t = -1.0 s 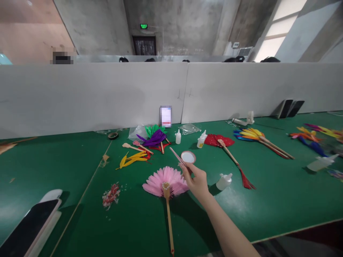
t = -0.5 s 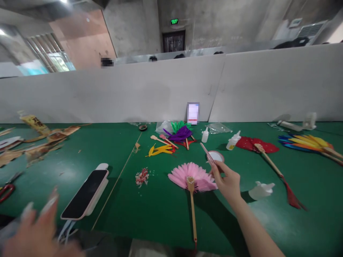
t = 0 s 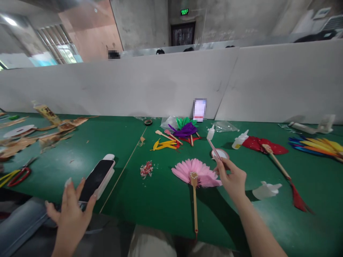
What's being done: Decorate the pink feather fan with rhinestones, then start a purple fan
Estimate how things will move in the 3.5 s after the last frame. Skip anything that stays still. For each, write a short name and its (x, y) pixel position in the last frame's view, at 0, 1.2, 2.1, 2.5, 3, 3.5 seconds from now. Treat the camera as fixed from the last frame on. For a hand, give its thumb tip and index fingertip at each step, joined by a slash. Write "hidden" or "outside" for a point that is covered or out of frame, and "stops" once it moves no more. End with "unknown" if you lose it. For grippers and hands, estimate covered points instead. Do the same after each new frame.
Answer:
pink tweezers: (215, 152) (215, 151) (216, 152) (213, 153) (185, 159) (170, 162)
left hand: (91, 192)/(71, 180) (95, 190)/(85, 176) (98, 190)/(88, 176) (127, 193)/(133, 175) (179, 137)/(192, 139) (164, 142)/(171, 145)
right hand: (217, 161)/(216, 159) (218, 161)/(216, 159) (218, 161)/(216, 159) (214, 163)/(212, 160) (191, 163)/(191, 175) (200, 159)/(194, 150)

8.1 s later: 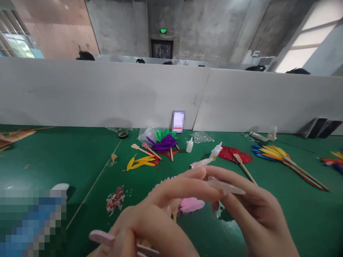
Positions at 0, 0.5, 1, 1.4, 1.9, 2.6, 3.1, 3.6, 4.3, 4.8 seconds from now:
pink tweezers: (126, 244) (117, 247) (117, 213) (157, 214) (146, 216) (157, 218) (152, 204) (152, 211) (150, 245) (149, 246)
left hand: (158, 239)/(178, 193) outside/(163, 193) (118, 181)/(162, 199) (188, 198)/(191, 194) (183, 199)/(169, 226) (199, 226)/(179, 239) (182, 191)/(179, 226) (186, 192)/(183, 235) (193, 218)/(197, 218) (184, 218)/(190, 213)
right hand: (214, 186)/(205, 170) (212, 182)/(201, 173) (203, 180)/(191, 170) (190, 192)/(196, 190) (188, 223)/(204, 202) (189, 236)/(207, 205) (191, 223)/(201, 200) (193, 219)/(207, 199) (202, 208)/(219, 199) (203, 214)/(220, 200)

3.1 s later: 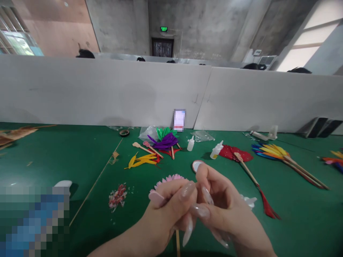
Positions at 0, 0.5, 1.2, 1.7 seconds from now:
pink tweezers: (157, 198) (158, 204) (157, 236) (155, 238)
left hand: (186, 185)/(183, 219) (191, 186)/(188, 227) (197, 211)/(201, 211) (188, 211)/(193, 207)
right hand: (196, 215)/(205, 195) (198, 211)/(210, 194) (206, 202)/(222, 193) (207, 206)/(223, 195)

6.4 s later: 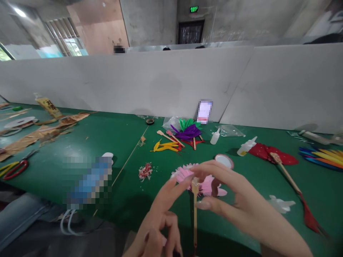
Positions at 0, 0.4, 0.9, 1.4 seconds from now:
pink tweezers: hidden (189, 192) (213, 173) (209, 164)
right hand: (198, 194)/(191, 175) (238, 166)/(222, 173) (282, 154)/(271, 152) (258, 162)/(259, 143)

